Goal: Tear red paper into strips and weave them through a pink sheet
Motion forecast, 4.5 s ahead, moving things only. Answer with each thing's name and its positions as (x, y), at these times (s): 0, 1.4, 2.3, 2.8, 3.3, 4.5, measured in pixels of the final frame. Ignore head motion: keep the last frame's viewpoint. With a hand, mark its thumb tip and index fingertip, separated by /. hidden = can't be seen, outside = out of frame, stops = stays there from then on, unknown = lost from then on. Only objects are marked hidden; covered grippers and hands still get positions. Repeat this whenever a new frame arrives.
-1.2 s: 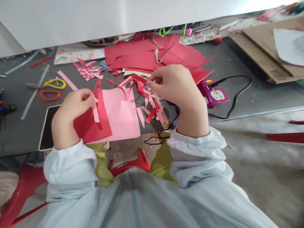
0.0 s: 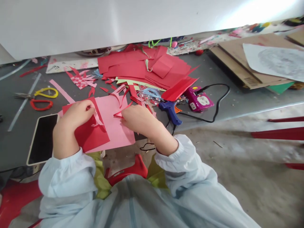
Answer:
curved red paper strip: hidden hidden (136, 95) (135, 89) (127, 99) (123, 113)
right hand: (126, 118)/(124, 120) (133, 103)/(130, 96) (140, 95)/(138, 97) (146, 91)/(143, 90) (135, 97)/(131, 97) (153, 106)/(143, 108)

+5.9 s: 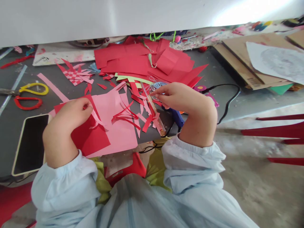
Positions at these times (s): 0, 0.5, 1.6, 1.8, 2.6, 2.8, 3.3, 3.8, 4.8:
pink paper strips: (96, 118) (96, 119) (97, 120) (98, 120) (102, 133) (102, 141) (102, 138) (104, 142) (105, 142)
red paper strips: (125, 116) (125, 116) (116, 111) (116, 112) (120, 113) stops
left hand: (90, 108)/(89, 112) (89, 109)/(89, 114) (89, 109)/(91, 114) (90, 110)/(92, 116) (97, 122)/(97, 125) (99, 129)/(97, 133) (101, 125)/(101, 126) (103, 129)/(102, 134) (102, 128)/(104, 133)
right hand: (161, 97)/(151, 99) (136, 107)/(137, 111) (113, 112)/(117, 111) (115, 114)/(117, 111) (127, 98)/(129, 105) (139, 97)/(143, 103) (150, 96)/(153, 101) (136, 99)/(132, 101) (117, 101)/(115, 90)

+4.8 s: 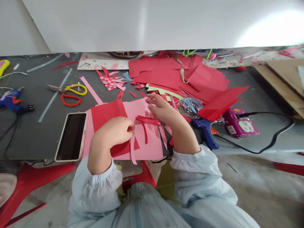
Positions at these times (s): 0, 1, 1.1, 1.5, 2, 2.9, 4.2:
pink paper strips: (133, 145) (127, 109) (126, 108) (125, 107) (123, 108) (131, 106) (128, 105)
red paper strips: (147, 120) (138, 117) (137, 116) (135, 115) (151, 105) (163, 101) (171, 99)
left hand: (132, 131)/(132, 136) (119, 97)/(121, 98) (118, 96)/(117, 97) (120, 95)/(119, 96) (115, 95)/(115, 96) (129, 95)/(125, 96) (125, 92)/(123, 95)
right hand: (147, 108)/(145, 97) (145, 107)/(137, 103) (146, 105)/(138, 104) (140, 126)/(139, 118) (158, 109)/(155, 117) (167, 107)/(167, 109) (173, 103)/(176, 106)

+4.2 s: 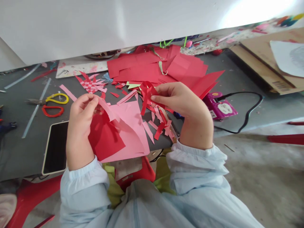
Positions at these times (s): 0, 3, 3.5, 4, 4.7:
pink paper strips: (106, 110) hidden hidden (44, 113) (58, 109)
red paper strips: (148, 96) (137, 115) (124, 128) stops
pink paper sheet: (130, 131) hidden hidden (67, 148) (80, 141)
red paper sheet: (105, 137) hidden hidden hidden (75, 158)
right hand: (149, 101)/(153, 103) (138, 118)/(144, 121) (116, 109)/(115, 107) (109, 106)/(108, 106) (135, 96)/(132, 99)

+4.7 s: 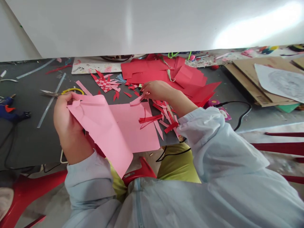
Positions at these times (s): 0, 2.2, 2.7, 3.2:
pink paper strips: (83, 100) (82, 97) (59, 102) (90, 93)
red paper strips: (150, 119) (146, 117) (163, 126) (172, 146)
pink paper sheet: (104, 130) (102, 127) (96, 129) (108, 118)
red paper sheet: (96, 146) hidden hidden (102, 138)
left hand: (74, 95)/(72, 100) (77, 99)/(71, 101) (72, 95)/(62, 108) (84, 93)/(83, 96)
right hand: (147, 96)/(143, 99) (150, 114)/(144, 115) (162, 121)/(156, 123) (167, 155)/(167, 158)

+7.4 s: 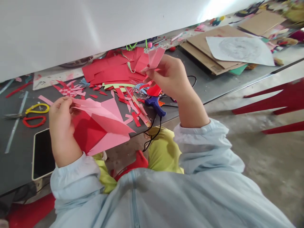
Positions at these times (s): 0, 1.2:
pink paper strips: (85, 105) (104, 114)
red paper strips: (151, 63) (178, 48)
pink paper sheet: (107, 119) (118, 111)
red paper sheet: (88, 131) (74, 120)
left hand: (71, 101)/(72, 101) (100, 102)/(102, 107)
right hand: (147, 72)/(142, 73) (166, 60)/(167, 58)

